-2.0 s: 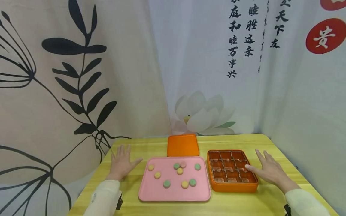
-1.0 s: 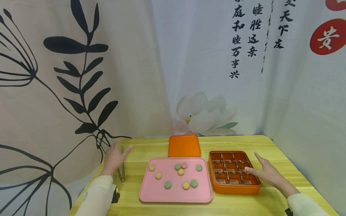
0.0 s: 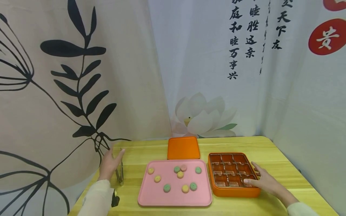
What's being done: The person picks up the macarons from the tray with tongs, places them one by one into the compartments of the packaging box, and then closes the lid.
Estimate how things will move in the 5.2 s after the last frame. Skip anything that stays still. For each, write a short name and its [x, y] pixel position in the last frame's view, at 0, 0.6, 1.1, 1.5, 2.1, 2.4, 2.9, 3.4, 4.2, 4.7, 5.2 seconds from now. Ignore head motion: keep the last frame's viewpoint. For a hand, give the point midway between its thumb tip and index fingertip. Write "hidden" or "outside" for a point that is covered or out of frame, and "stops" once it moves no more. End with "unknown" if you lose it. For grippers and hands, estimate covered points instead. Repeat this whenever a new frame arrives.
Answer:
metal tongs: [119, 167] [119, 167] [119, 167] [119, 166] [118, 165] [118, 165] [119, 164] [117, 164] [115, 160] [115, 159] [124, 160]
left hand: [115, 148] [111, 157] [110, 162] [113, 166] [115, 167] [116, 169] [117, 170] [116, 173] [111, 169] [111, 169] [117, 167]

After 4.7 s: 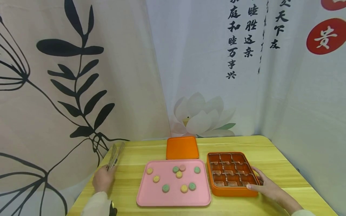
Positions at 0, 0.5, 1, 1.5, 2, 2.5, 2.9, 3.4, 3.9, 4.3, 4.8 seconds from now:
metal tongs: [114, 160] [122, 160] [134, 164] [142, 174] [145, 188] [147, 194] [147, 194] [147, 192] [152, 185] [167, 176] [195, 173]
green macaron: [165, 188] [165, 188] [165, 188] [165, 188] [165, 188] [165, 188] [165, 188] [164, 184] [169, 178] [184, 171] [212, 170]
left hand: [110, 169] [116, 167] [125, 170] [132, 180] [135, 194] [136, 200] [136, 201] [136, 198] [140, 194] [155, 183] [180, 179]

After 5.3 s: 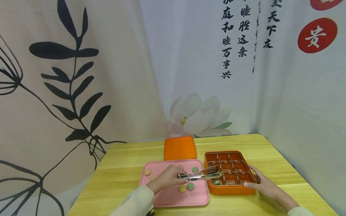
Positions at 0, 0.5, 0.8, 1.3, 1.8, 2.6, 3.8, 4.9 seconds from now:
metal tongs: [200, 175] [195, 170] [186, 170] [173, 170] [163, 180] [162, 190] [163, 189] [162, 185]
yellow macaron: [183, 188] [183, 188] [183, 188] [183, 188] [183, 188] [183, 188] [183, 188] [179, 181]
left hand: [185, 180] [180, 177] [174, 174] [160, 175] [150, 185] [149, 194] [151, 195] [150, 191]

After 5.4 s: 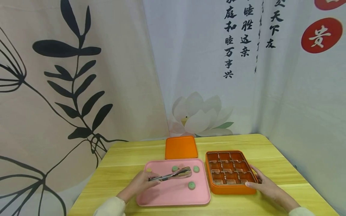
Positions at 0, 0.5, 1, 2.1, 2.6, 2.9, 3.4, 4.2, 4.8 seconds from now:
metal tongs: [170, 176] [185, 170] [205, 169] [207, 168] [195, 168] [187, 169] [177, 174] [172, 180] [172, 185]
yellow macaron: [187, 173] [202, 167] [223, 167] [232, 182] stops
left hand: [158, 181] [172, 175] [192, 174] [193, 174] [180, 173] [175, 175] [163, 180] [158, 184] [158, 189]

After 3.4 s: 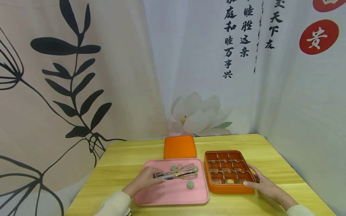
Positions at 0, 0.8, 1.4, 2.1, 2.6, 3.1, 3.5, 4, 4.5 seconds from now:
metal tongs: [176, 173] [170, 180] [171, 184] [171, 185] [171, 186] [171, 184] [170, 185] [169, 183] [171, 179]
green macaron: [190, 185] [190, 185] [190, 185] [190, 185] [190, 185] [190, 184] [189, 183] [188, 180] [190, 177]
left hand: [162, 180] [157, 183] [157, 189] [157, 189] [157, 190] [157, 190] [157, 190] [156, 188] [158, 185]

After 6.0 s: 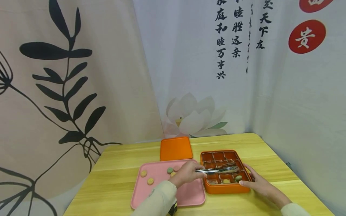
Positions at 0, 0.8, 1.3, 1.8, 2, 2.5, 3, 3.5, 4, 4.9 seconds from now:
metal tongs: [218, 170] [204, 163] [188, 164] [172, 166] [165, 165] [149, 170] [139, 173] [133, 179] [130, 184] [132, 189]
left hand: [203, 174] [191, 167] [176, 169] [162, 171] [155, 170] [139, 175] [129, 180] [123, 185] [121, 190] [121, 195]

